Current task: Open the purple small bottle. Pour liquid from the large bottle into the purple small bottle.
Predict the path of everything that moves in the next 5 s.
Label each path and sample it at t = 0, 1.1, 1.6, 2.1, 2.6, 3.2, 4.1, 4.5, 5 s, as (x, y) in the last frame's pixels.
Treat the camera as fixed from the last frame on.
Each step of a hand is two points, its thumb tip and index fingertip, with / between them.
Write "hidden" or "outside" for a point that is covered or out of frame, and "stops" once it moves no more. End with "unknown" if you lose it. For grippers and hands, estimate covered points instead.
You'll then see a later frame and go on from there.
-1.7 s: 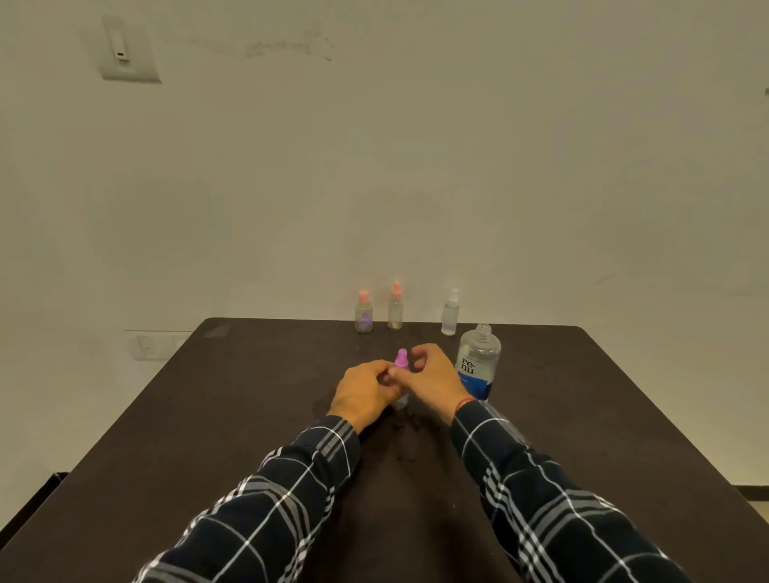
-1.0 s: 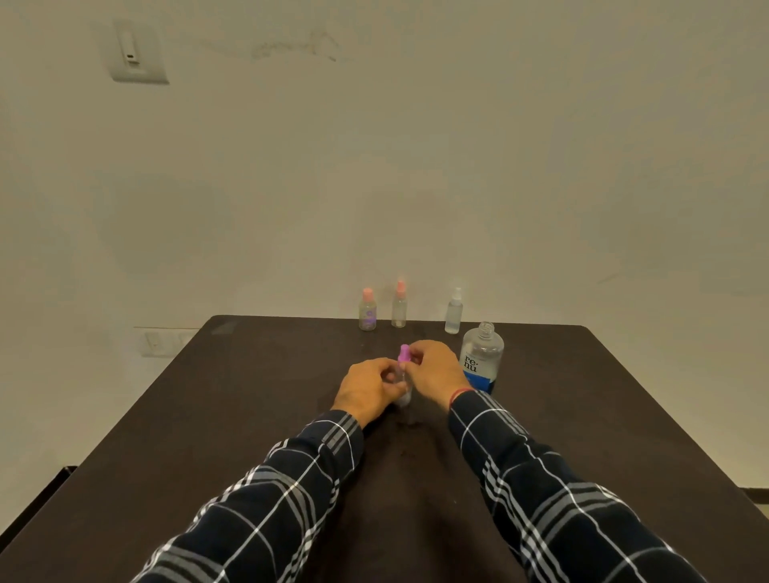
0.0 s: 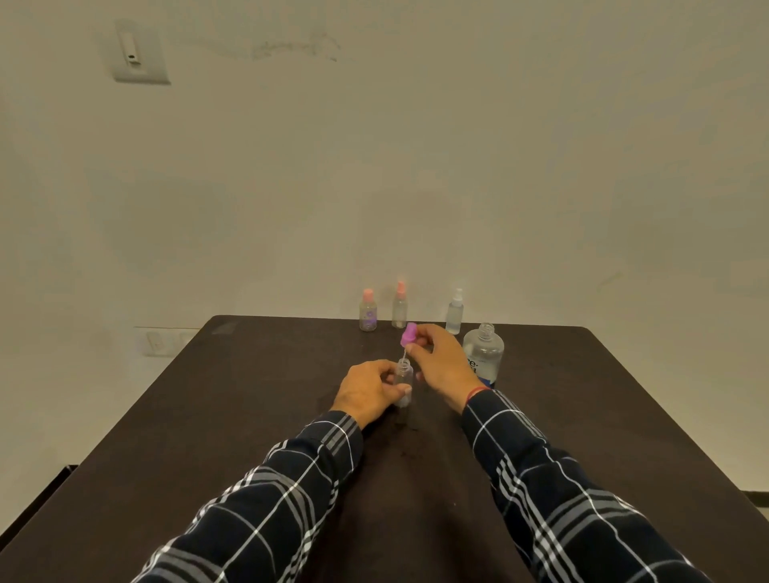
purple spray cap with tube: (410, 334) (425, 393) (417, 400) stops
large clear bottle with blue label: (483, 358) (483, 358) (483, 358) (464, 358) (446, 363) (443, 360) (444, 356) stops
right hand: (408, 343)/(407, 330) (422, 384)/(433, 402) (474, 355)/(504, 354) (446, 376)/(471, 338) (444, 388)/(444, 342) (445, 383)/(439, 337) (455, 370)/(437, 329) stops

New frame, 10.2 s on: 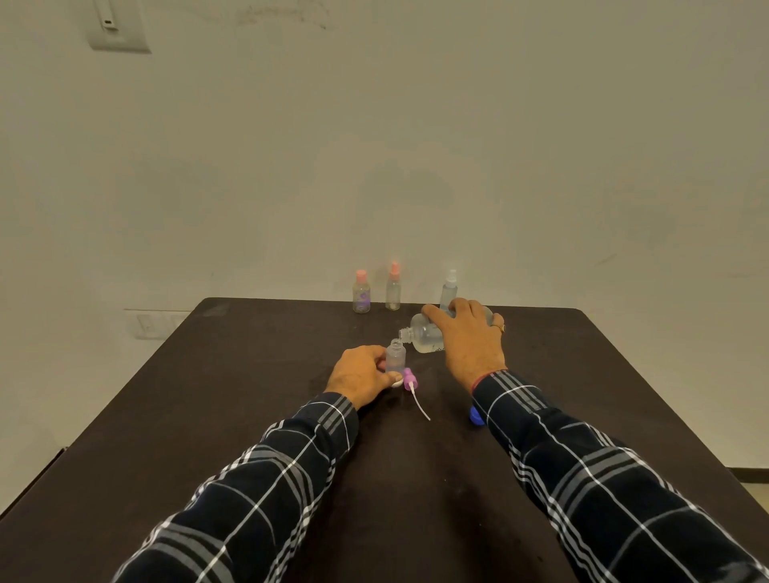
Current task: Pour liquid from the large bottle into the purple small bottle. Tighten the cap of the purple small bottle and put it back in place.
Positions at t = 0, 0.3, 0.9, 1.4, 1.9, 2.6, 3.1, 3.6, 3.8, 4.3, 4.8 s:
purple spray cap with tube: (410, 380) (410, 380) (410, 380) (410, 380) (410, 380) (410, 380) (417, 371) (423, 303) (424, 308) (434, 301) (398, 336)
large clear bottle with blue label: (436, 332) (436, 332) (435, 331) (439, 338) (449, 337) (473, 336) stops
right hand: (443, 345)/(427, 305) (443, 346)/(427, 305) (442, 344)/(427, 305) (440, 362)/(439, 316) (436, 358)/(454, 314) (446, 345)/(456, 340) (411, 373)/(419, 370) (419, 304)/(421, 297) (418, 312)/(423, 302) (429, 304)/(437, 290) (397, 342)/(389, 326)

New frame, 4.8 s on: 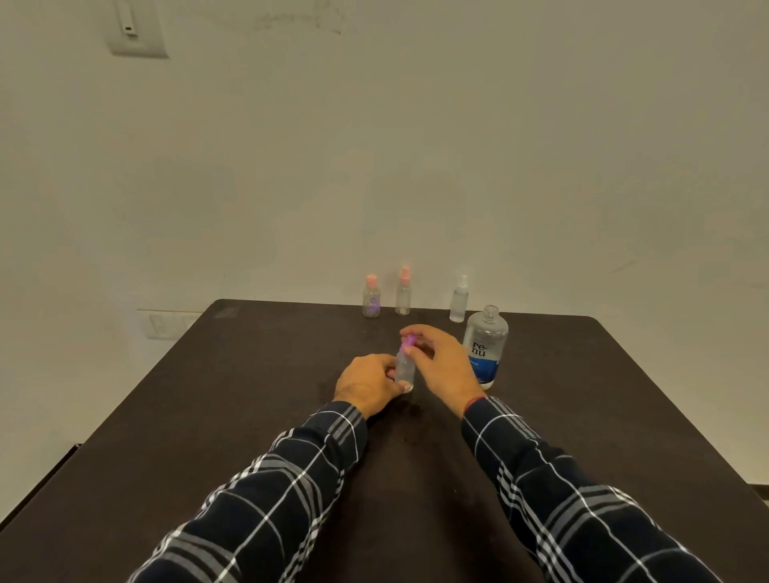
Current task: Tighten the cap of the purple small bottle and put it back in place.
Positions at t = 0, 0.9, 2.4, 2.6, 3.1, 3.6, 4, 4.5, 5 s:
small clear bottle (purple sprayer): (405, 369) (406, 369) (406, 372) (406, 371) (407, 370) (427, 321) (435, 302) stops
purple spray cap with tube: (408, 343) (409, 342) (408, 346) (408, 345) (407, 345) (427, 298) (437, 282) stops
large clear bottle with blue label: (484, 346) (484, 346) (484, 346) (484, 346) (484, 346) (487, 333) (481, 328) (481, 330) (487, 337)
left hand: (410, 385)/(401, 369) (410, 386)/(402, 374) (410, 387)/(402, 374) (410, 386)/(401, 373) (411, 387)/(400, 377) (433, 333)/(422, 330) (437, 305)/(431, 312) (438, 311)/(425, 309) (410, 280)/(400, 267)
right hand: (408, 348)/(400, 332) (401, 345)/(406, 338) (408, 351)/(405, 339) (407, 349)/(406, 340) (472, 345)/(531, 334) (467, 345)/(491, 322) stops

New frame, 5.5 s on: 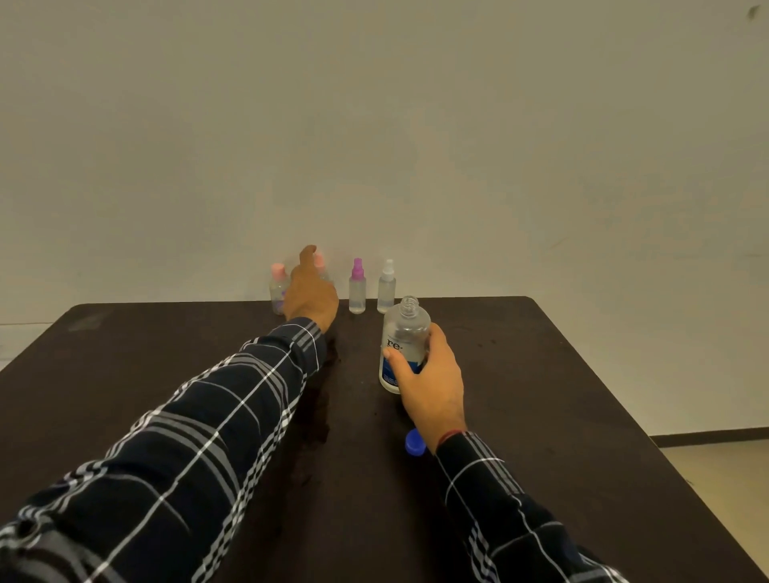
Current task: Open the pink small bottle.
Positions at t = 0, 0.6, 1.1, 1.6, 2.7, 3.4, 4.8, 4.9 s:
large clear bottle with blue label: (404, 344) (405, 344) (404, 352) (395, 366) stops
small clear bottle (pink sprayer): (323, 278) (322, 284) (314, 360) (310, 395) (313, 396) (311, 394) (311, 387) (312, 387)
pink spray cap with tube: (320, 260) (318, 265) (306, 326) (302, 368) (300, 368) (302, 364) (346, 316) (364, 306)
left hand: (317, 269)/(310, 248) (329, 275)/(313, 256) (325, 342)/(302, 307) (316, 410)/(297, 381) (308, 408)/(298, 383) (310, 403)/(299, 383) (314, 410)/(300, 386) (312, 410)/(299, 386)
right hand: (387, 351)/(422, 322) (388, 352)/(420, 321) (376, 370)/(419, 332) (310, 385)/(320, 363) (284, 388)/(311, 357) (291, 379)/(301, 361) (340, 314)/(327, 332) (356, 304)/(348, 327)

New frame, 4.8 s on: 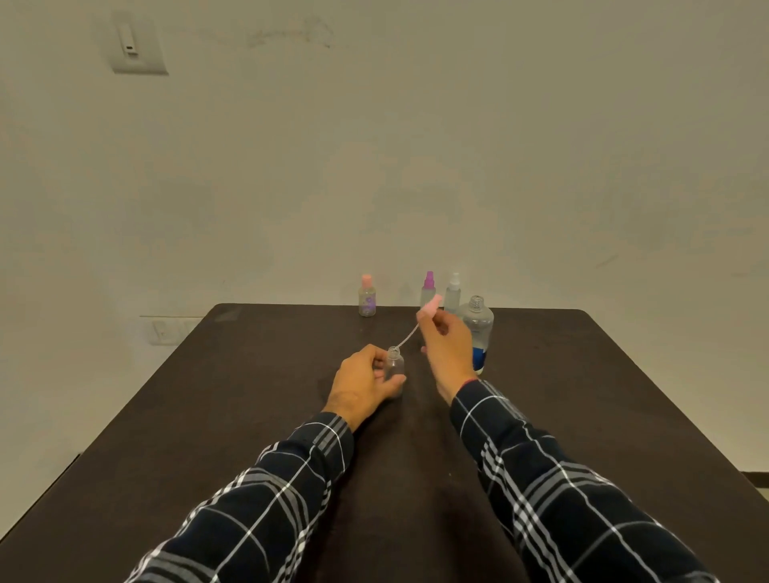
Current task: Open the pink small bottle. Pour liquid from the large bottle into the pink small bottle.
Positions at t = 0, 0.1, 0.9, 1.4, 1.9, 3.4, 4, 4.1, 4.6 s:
large clear bottle with blue label: (476, 334) (476, 334) (476, 334) (470, 336) (438, 341) (427, 343) stops
pink spray cap with tube: (431, 307) (444, 300) (422, 363) stops
right hand: (428, 304)/(416, 319) (439, 298)/(431, 317) (473, 345)/(501, 347) (455, 344)/(489, 321) (436, 362)/(440, 319) (435, 355)/(422, 315) (439, 353)/(420, 316) stops

